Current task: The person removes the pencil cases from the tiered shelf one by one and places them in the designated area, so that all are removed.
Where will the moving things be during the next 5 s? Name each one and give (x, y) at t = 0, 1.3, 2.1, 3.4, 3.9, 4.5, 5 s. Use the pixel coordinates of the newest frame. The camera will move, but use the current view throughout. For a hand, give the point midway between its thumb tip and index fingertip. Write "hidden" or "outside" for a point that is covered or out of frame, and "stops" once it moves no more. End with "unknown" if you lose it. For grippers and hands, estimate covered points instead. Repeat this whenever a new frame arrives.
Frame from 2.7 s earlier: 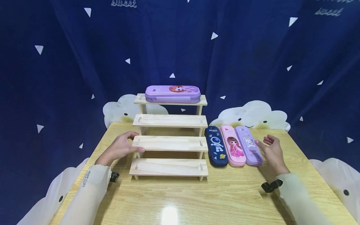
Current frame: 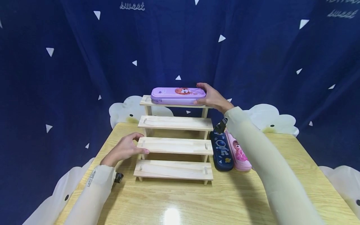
purple pencil case with red-haired girl: (178, 95) (185, 99) (189, 100) (205, 103) (222, 103) (252, 101) (274, 107)
right hand: (197, 94) (202, 99) (205, 101) (225, 105) (243, 105) (273, 107) (293, 115)

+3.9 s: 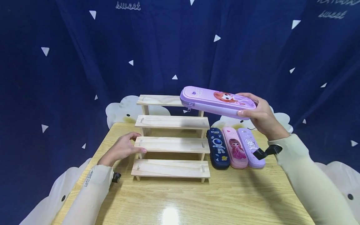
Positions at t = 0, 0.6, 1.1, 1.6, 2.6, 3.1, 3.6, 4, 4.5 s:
purple pencil case with red-haired girl: (218, 101) (247, 99) (268, 105) (279, 113) (279, 135) (275, 143) (271, 145) (269, 145) (268, 145)
right hand: (238, 104) (267, 105) (286, 112) (294, 122) (290, 145) (287, 150) (282, 152) (277, 153) (277, 153)

